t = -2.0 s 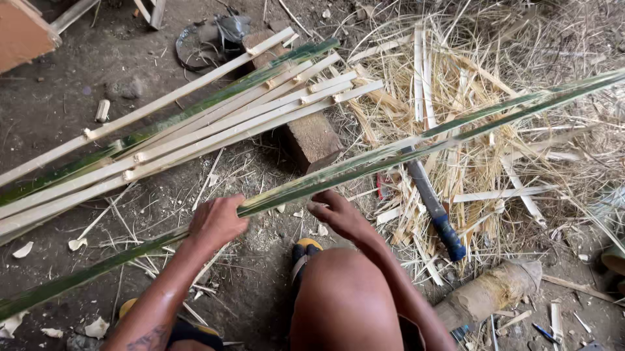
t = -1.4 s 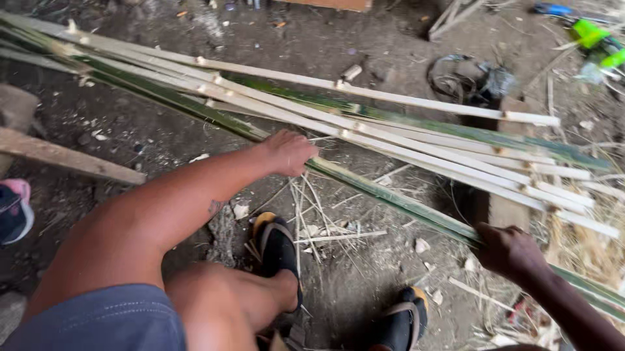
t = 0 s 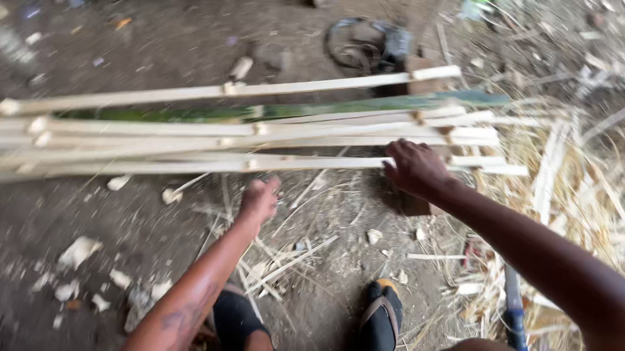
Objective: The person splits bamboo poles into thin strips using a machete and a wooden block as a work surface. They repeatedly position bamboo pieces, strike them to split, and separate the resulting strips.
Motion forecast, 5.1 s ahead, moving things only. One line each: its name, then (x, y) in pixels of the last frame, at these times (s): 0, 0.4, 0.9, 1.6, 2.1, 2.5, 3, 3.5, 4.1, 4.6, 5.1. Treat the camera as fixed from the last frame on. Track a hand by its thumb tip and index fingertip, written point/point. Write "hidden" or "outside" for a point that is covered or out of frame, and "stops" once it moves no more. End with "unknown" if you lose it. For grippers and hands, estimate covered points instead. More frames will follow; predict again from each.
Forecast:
bundle of split bamboo slats: (249, 132) (271, 138) (302, 91) (295, 131) stops
rectangular wooden block: (425, 137) (411, 134) (462, 216) (462, 205) (515, 239) (488, 232) stops
blue-handled machete: (514, 302) (514, 302) (514, 302) (514, 302) (531, 305) outside outside outside stops
black-handled machete with a light blue band: hidden hidden hidden outside outside outside outside outside outside (476, 271) (374, 245)
left hand: (279, 183)/(269, 188) (305, 161)/(330, 136) (342, 110)/(329, 55) (456, 237)/(441, 209) (523, 347)/(526, 327) outside outside outside (447, 260)/(444, 250) (329, 158)/(328, 147) (282, 108)/(277, 101)
right hand: (386, 168)/(393, 155) (403, 200)/(454, 174) (453, 302)/(514, 286) (455, 290)/(513, 278) outside outside outside outside outside (501, 333)/(498, 325) (376, 316)/(379, 315)

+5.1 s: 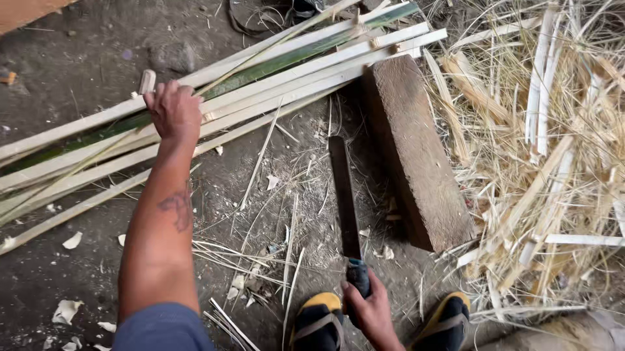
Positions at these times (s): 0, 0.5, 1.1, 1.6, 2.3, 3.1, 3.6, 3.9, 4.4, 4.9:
black-handled machete with a light blue band: (348, 216) (418, 245) (427, 256) (425, 255) (417, 250) (371, 238) (373, 246) (374, 258) (361, 229) (376, 229)
long pale bamboo strip: (200, 93) (401, 199) (414, 211) (411, 196) (472, 181) (453, 191) (447, 195) (453, 199) (499, 186) (504, 180)
left hand: (200, 106)/(192, 101) (469, 190)/(466, 170) (270, 240)/(277, 224) (314, 235)/(298, 181) (350, 215)/(354, 192) (286, 216)/(289, 208) (302, 237)/(299, 237) (340, 211)/(334, 225) (302, 236)/(287, 203) (292, 228)/(283, 235)
right hand: (347, 291)/(352, 288) (408, 296)/(403, 296) (419, 299)/(415, 299) (420, 308)/(418, 310) (408, 304)/(420, 295) (371, 280)/(372, 280) (370, 286)/(374, 287) (386, 332)/(396, 311) (369, 305)/(380, 273) (400, 297)/(399, 269)

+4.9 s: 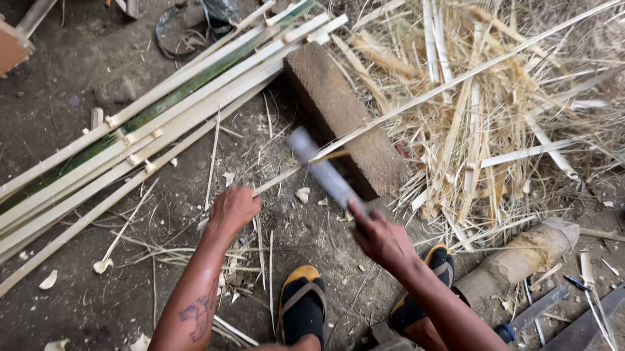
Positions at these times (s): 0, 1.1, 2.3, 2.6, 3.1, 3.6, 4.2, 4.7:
black-handled machete with a light blue band: (334, 183) (335, 188) (303, 171) (299, 168) (248, 188) (211, 225) (306, 149) (235, 197)
long pale bamboo strip: (415, 101) (397, 106) (360, 115) (359, 114) (357, 106) (361, 113) (356, 104) (354, 110)
left hand: (254, 197)/(248, 206) (253, 176)/(244, 161) (363, 119)/(362, 111) (364, 119)/(362, 111) (360, 112)/(358, 106) (358, 114)/(360, 105) (347, 113)/(352, 100) (349, 114)/(354, 105)
right hand: (356, 225)/(349, 201) (331, 217)/(337, 214) (312, 210)/(316, 205) (305, 208)/(308, 204) (257, 213)/(263, 208) (228, 244)/(230, 235) (298, 203)/(299, 200) (257, 224)/(261, 220)

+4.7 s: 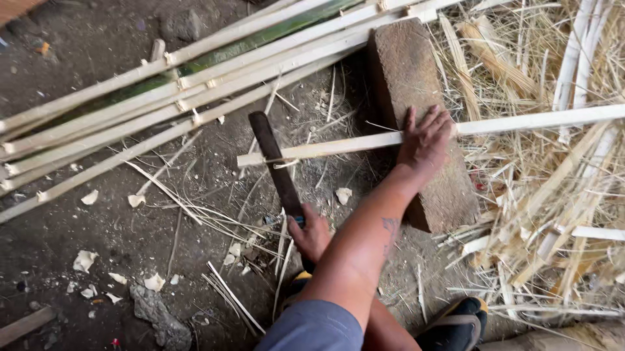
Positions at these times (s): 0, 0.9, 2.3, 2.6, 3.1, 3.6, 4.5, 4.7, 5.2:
black-handled machete with a light blue band: (283, 185) (285, 193) (380, 175) (267, 203) (300, 191) (245, 206) (348, 177) (233, 205) (366, 190)
long pale bamboo strip: (451, 130) (463, 133) (466, 137) (473, 142) (459, 139) (466, 142) (464, 134) (465, 140) (470, 138)
left hand: (442, 134)/(453, 124) (451, 133)/(464, 123) (459, 145)/(456, 149) (467, 146)/(460, 151) (464, 145)/(460, 148) (465, 147)/(463, 149) (455, 139)/(453, 144) (460, 144)/(458, 147) (453, 142)/(450, 144)
right hand: (295, 221)/(301, 217) (279, 228)/(286, 224) (354, 225)/(354, 227) (268, 243)/(276, 238) (299, 229)/(307, 217) (250, 242)/(258, 234) (314, 223)/(319, 218) (250, 236)/(254, 232) (367, 229)/(370, 224)

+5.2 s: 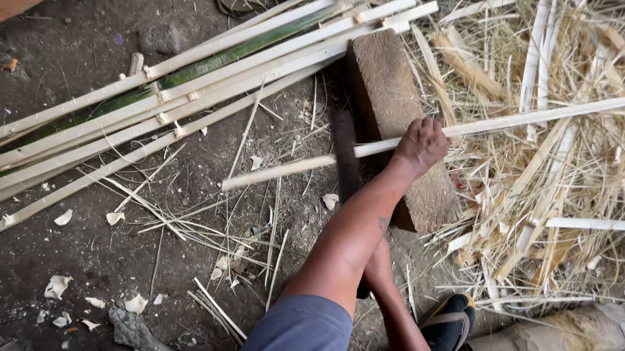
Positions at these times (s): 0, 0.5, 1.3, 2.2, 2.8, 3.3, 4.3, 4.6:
black-handled machete with a light blue band: (350, 185) (353, 180) (369, 172) (277, 192) (334, 184) (344, 175) (265, 201) (426, 214)
long pale bamboo strip: (441, 133) (447, 123) (448, 125) (441, 125) (445, 123) (446, 120) (468, 128) (559, 160)
left hand: (427, 137)/(424, 139) (423, 138)/(426, 136) (427, 140)/(428, 136) (431, 139)/(433, 136) (434, 137)/(442, 132) (424, 133)/(429, 126) (438, 132)/(437, 127) (395, 102)/(398, 103)
right hand: (353, 223)/(355, 218) (359, 235)/(361, 227) (365, 222)/(369, 219) (280, 227)/(285, 223) (348, 224)/(353, 219) (333, 215)/(340, 215) (271, 241)/(283, 224) (406, 276)/(433, 237)

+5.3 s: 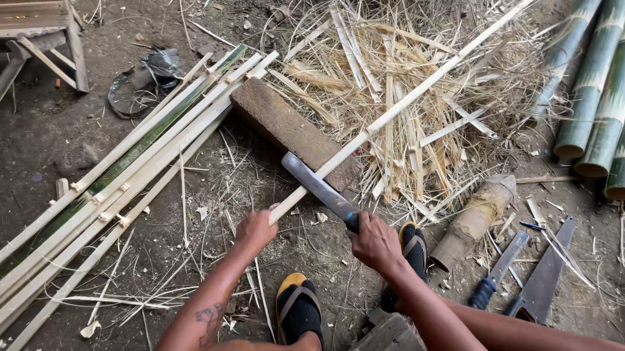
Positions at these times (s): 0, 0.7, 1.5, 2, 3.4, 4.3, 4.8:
black-handled machete with a light blue band: (328, 197) (346, 163) (313, 200) (346, 175) (313, 214) (288, 230) (301, 211)
long pale bamboo strip: (400, 105) (371, 111) (375, 116) (372, 123) (347, 143) (311, 161) (305, 175)
left hand: (275, 220)/(269, 219) (232, 240)/(229, 241) (214, 250)/(212, 256) (186, 273)/(184, 276) (200, 260)/(194, 270) (207, 251)/(204, 261) (254, 224)/(248, 229)
right hand: (348, 234)/(361, 222) (353, 208)/(371, 206) (340, 229)/(358, 223) (356, 207)/(373, 203) (343, 238)/(355, 223) (324, 251)/(336, 235) (326, 240)/(341, 232)

